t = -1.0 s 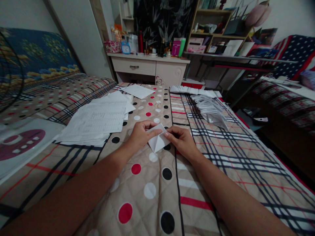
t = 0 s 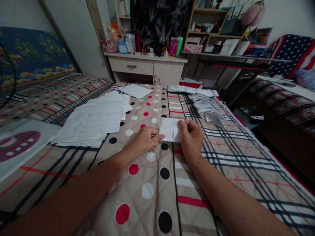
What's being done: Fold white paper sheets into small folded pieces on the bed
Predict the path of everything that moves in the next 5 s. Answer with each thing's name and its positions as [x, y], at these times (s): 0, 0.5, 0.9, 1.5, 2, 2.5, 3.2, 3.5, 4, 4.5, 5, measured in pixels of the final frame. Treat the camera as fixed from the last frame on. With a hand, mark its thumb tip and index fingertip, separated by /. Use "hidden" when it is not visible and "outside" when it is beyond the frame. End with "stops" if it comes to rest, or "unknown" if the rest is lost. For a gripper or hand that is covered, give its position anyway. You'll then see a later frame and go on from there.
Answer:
small folded white paper: [170, 130] [170, 138] [166, 141] [158, 134] stops
left hand: [165, 136]/[159, 143] [164, 132]/[161, 136] [161, 131]/[155, 142] [156, 135]/[156, 125] [156, 135]/[155, 124] [158, 139]/[155, 134] [153, 135]/[154, 131] [156, 134]/[154, 133] [152, 134]/[155, 132] [149, 135]/[155, 139] [149, 136]/[155, 140]
right hand: [182, 121]/[180, 126] [175, 124]/[174, 129] [170, 126]/[170, 131] [164, 136]/[165, 129] [165, 136]/[165, 128] [162, 139]/[163, 136] [167, 136]/[164, 132] [162, 134]/[162, 132] [165, 135]/[163, 134] [168, 139]/[161, 142] [169, 139]/[161, 142]

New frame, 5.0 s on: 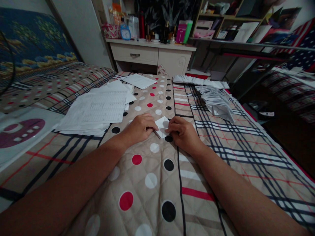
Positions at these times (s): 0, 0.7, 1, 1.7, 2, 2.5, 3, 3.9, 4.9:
small folded white paper: [162, 127] [162, 128] [162, 128] [164, 127] [163, 125] [164, 126] [165, 126] [166, 127] [170, 119]
left hand: [153, 127]/[159, 132] [153, 129]/[157, 134] [153, 129]/[157, 134] [162, 137]/[160, 121] [162, 137]/[159, 111] [162, 137]/[160, 115] [164, 136]/[162, 117] [162, 124]/[161, 129] [150, 110]/[147, 123]
right hand: [174, 132]/[165, 134] [173, 132]/[165, 135] [173, 132]/[166, 135] [178, 132]/[174, 123] [167, 128]/[170, 125] [167, 130]/[170, 132] [165, 129]/[165, 129] [165, 127]/[171, 133] [179, 118]/[183, 114]

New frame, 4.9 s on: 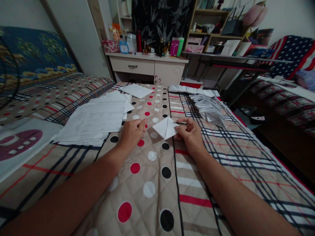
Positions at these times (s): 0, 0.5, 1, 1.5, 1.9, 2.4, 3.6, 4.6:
small folded white paper: [166, 127] [165, 127] [168, 122] [162, 134] [160, 130] [160, 131] [160, 137] [160, 137]
left hand: [148, 119]/[145, 131] [160, 137]/[157, 138] [166, 130]/[165, 143] [160, 135]/[158, 126] [158, 132]/[157, 127] [158, 130]/[157, 127] [154, 131]/[158, 134] [153, 133]/[157, 137]
right hand: [174, 127]/[178, 122] [172, 127]/[175, 124] [169, 127]/[172, 118] [163, 133]/[163, 129] [164, 131]/[167, 132] [163, 131]/[164, 128] [169, 134]/[163, 138] [168, 134]/[163, 139]

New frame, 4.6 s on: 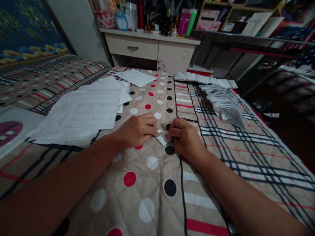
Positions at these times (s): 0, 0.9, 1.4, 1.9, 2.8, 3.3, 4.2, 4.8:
small folded white paper: [163, 137] [160, 134] [164, 134] [169, 146] [165, 152] [163, 154] [167, 152] [161, 147]
left hand: [155, 132]/[159, 137] [162, 139]/[159, 126] [163, 136]/[156, 131] [169, 146]/[159, 143] [164, 152]/[155, 145] [161, 153]/[153, 146] [166, 150]/[157, 145] [170, 151]/[161, 145]
right hand: [173, 134]/[167, 140] [171, 134]/[167, 141] [177, 132]/[171, 126] [172, 151]/[172, 141] [169, 153]/[171, 143] [177, 155]/[169, 145] [178, 145]/[178, 155] [170, 150]/[170, 147]

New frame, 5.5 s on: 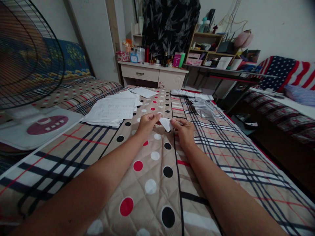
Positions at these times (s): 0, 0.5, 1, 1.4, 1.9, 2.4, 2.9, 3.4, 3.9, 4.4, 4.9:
small folded white paper: [165, 123] [166, 118] [167, 124] [171, 126] [168, 113] [169, 110] [173, 114] [173, 112] [168, 108] [168, 109] [169, 113]
left hand: [162, 113]/[162, 119] [167, 124]/[165, 122] [164, 121]/[161, 125] [168, 123]/[165, 128] [167, 107]/[164, 113] [165, 106]/[165, 113] [167, 113]/[170, 107] [168, 117]/[171, 114] [171, 112]/[164, 114] [169, 109]/[167, 109] [171, 112]/[169, 114]
right hand: [171, 119]/[170, 121] [171, 119]/[169, 121] [165, 121]/[166, 128] [174, 114]/[173, 124] [172, 109]/[173, 110] [173, 107]/[170, 108] [171, 113]/[171, 110] [173, 113]/[172, 111] [170, 109]/[171, 116] [170, 109]/[170, 114] [171, 110]/[171, 111]

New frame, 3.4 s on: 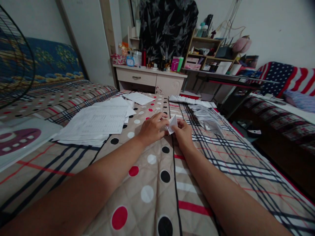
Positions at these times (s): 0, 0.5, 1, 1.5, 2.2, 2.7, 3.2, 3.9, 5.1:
small folded white paper: [172, 125] [165, 121] [165, 122] [166, 126] [161, 132] [162, 122] [160, 125] [156, 130] [164, 122]
left hand: [165, 130]/[169, 127] [169, 126]/[160, 127] [167, 122]/[165, 121] [169, 126]/[167, 128] [165, 121]/[164, 118] [167, 118]/[164, 125] [158, 112]/[158, 125] [145, 106]/[150, 119] [163, 118]/[163, 118]
right hand: [171, 126]/[170, 123] [168, 122]/[169, 130] [168, 123]/[168, 127] [169, 123]/[169, 125] [165, 126]/[167, 131] [166, 123]/[166, 132] [161, 128]/[165, 135] [157, 135]/[160, 141] [168, 124]/[169, 121]

